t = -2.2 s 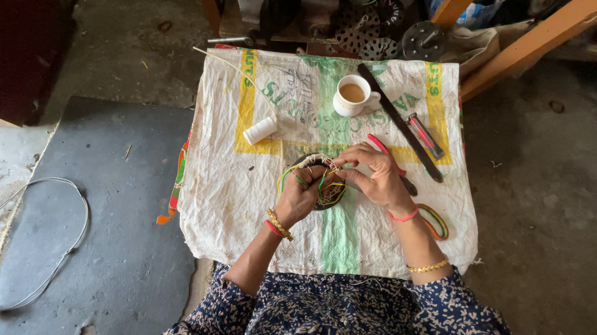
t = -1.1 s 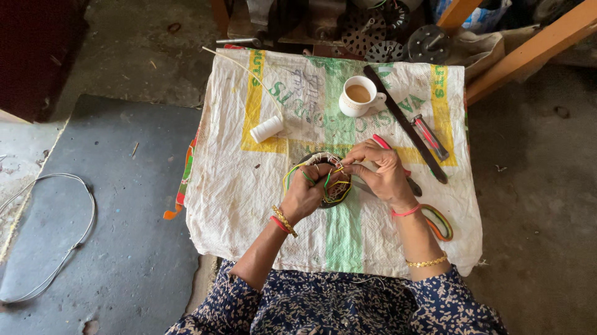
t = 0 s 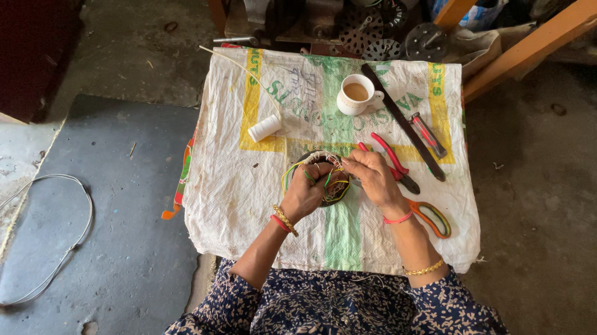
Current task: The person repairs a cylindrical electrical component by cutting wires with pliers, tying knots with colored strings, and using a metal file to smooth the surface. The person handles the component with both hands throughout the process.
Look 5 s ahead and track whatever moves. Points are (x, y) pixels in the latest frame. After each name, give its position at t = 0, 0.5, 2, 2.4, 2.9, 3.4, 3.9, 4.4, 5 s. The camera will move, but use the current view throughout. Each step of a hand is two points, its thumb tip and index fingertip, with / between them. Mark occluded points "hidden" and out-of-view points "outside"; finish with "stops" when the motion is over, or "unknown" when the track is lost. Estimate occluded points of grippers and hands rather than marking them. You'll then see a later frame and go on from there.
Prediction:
left hand: (338, 176)/(342, 173) (332, 175)/(337, 174) (330, 164)/(333, 170) (328, 172)/(335, 165) (317, 182)/(326, 182) (317, 175)/(319, 174) (261, 137)/(280, 146) (325, 184)/(323, 170) (335, 190)/(334, 181)
right hand: (346, 160)/(354, 175) (346, 170)/(353, 170) (334, 173)/(339, 168) (339, 173)/(343, 173) (336, 176)/(341, 173) (339, 175)/(344, 173) (352, 173)/(358, 173) (332, 184)/(337, 182) (339, 179)/(343, 180)

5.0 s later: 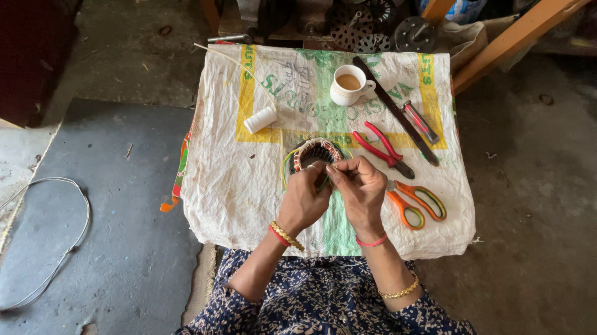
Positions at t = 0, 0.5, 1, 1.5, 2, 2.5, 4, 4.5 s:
left hand: (328, 181)/(326, 173) (330, 182)/(326, 169) (326, 179)/(324, 183) (320, 185)/(325, 192) (321, 185)/(322, 183) (318, 184)/(318, 182) (310, 188)/(318, 183) (314, 183)/(317, 178)
right hand: (331, 169)/(335, 171) (331, 166)/(337, 166) (333, 172)/(337, 168) (330, 176)/(326, 166) (326, 179)/(324, 174) (327, 177)/(325, 169) (327, 177)/(333, 185) (328, 178)/(328, 180)

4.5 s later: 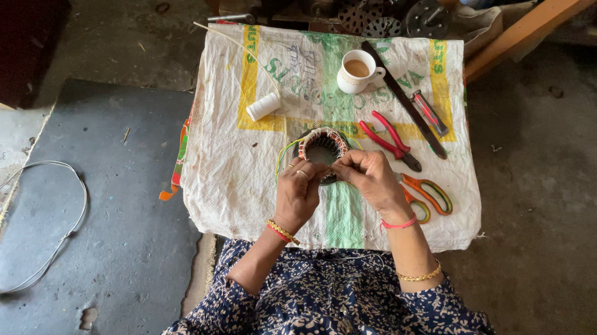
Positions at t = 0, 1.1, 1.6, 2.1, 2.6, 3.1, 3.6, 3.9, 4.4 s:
left hand: (321, 174)/(325, 169) (334, 160)/(336, 161) (333, 160)/(335, 161) (333, 160)/(334, 161) (334, 163)/(335, 164) (330, 164)/(333, 164) stops
right hand: (336, 169)/(336, 171) (338, 162)/(346, 155) (342, 163)/(349, 155) (345, 160)/(356, 162) (344, 158)/(354, 162) (338, 172)/(341, 150) (340, 171)/(341, 153) (337, 176)/(338, 156) (341, 167)/(343, 161)

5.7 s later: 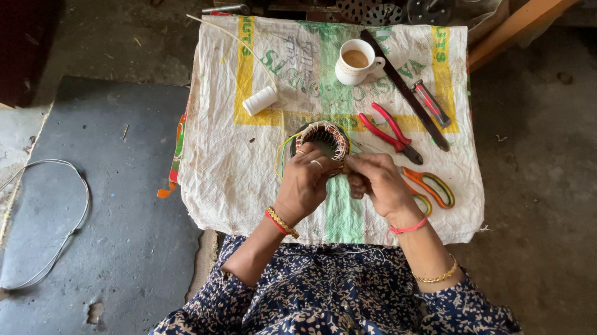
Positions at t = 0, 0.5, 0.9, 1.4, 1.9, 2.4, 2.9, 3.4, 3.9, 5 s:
left hand: (329, 172)/(339, 163) (335, 171)/(337, 169) (335, 175)/(337, 174) (334, 173)/(335, 164) (325, 173)/(328, 167) (328, 166)/(326, 162) (331, 169)/(328, 165) (330, 173)/(327, 169) (332, 179)/(331, 172) (331, 170)/(331, 166)
right hand: (353, 156)/(353, 171) (347, 169)/(345, 159) (346, 171)/(345, 165) (341, 159)/(351, 163) (339, 155)/(341, 169) (349, 151)/(349, 153) (346, 164)/(338, 158) (352, 166)/(336, 162) (348, 166)/(344, 164) (354, 155)/(356, 148)

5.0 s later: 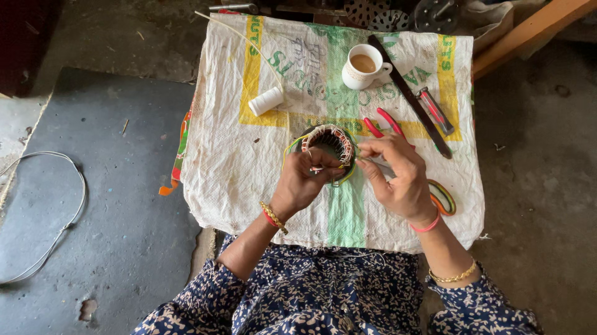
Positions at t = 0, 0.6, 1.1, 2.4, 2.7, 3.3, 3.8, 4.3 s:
copper-wound motor stator with green and yellow lead wires: (326, 151) (326, 151) (326, 151) (326, 150) (331, 151) (326, 155) (324, 131) (316, 125)
left hand: (337, 173)/(337, 169) (338, 177)/(339, 175) (339, 176)/(341, 169) (341, 188)/(340, 181) (328, 170)/(319, 155) (327, 135)/(331, 128) (323, 125)/(326, 109) (359, 113)/(327, 97)
right hand: (362, 159)/(364, 152) (356, 168)/(350, 166) (350, 161)/(357, 169) (356, 167)/(358, 170) (380, 129)/(373, 138) (371, 137)/(373, 149) stops

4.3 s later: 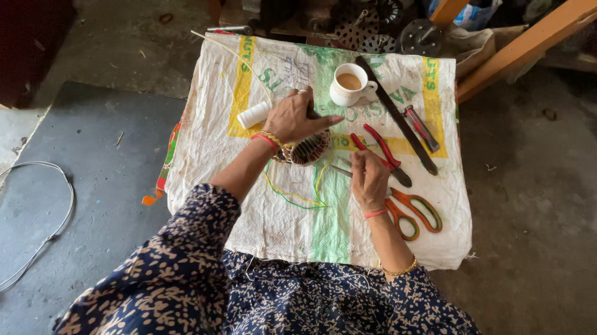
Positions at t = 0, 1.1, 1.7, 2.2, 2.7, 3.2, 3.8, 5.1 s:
copper-wound motor stator with green and yellow lead wires: (302, 139) (307, 149) (312, 143) (313, 143) (307, 155) stops
left hand: (342, 128)/(313, 113) (325, 127)/(328, 124) (328, 121)/(333, 120) (326, 114)/(318, 120) (283, 145)/(281, 137) (299, 163)/(299, 157) (300, 165)/(301, 159) (306, 173)/(306, 163)
right hand: (356, 153)/(356, 161) (336, 166)/(354, 144) (300, 156)/(326, 132) (308, 148)/(325, 136) (330, 161)/(338, 137) (330, 162)/(338, 147) (307, 167)/(326, 157) (305, 171)/(324, 164)

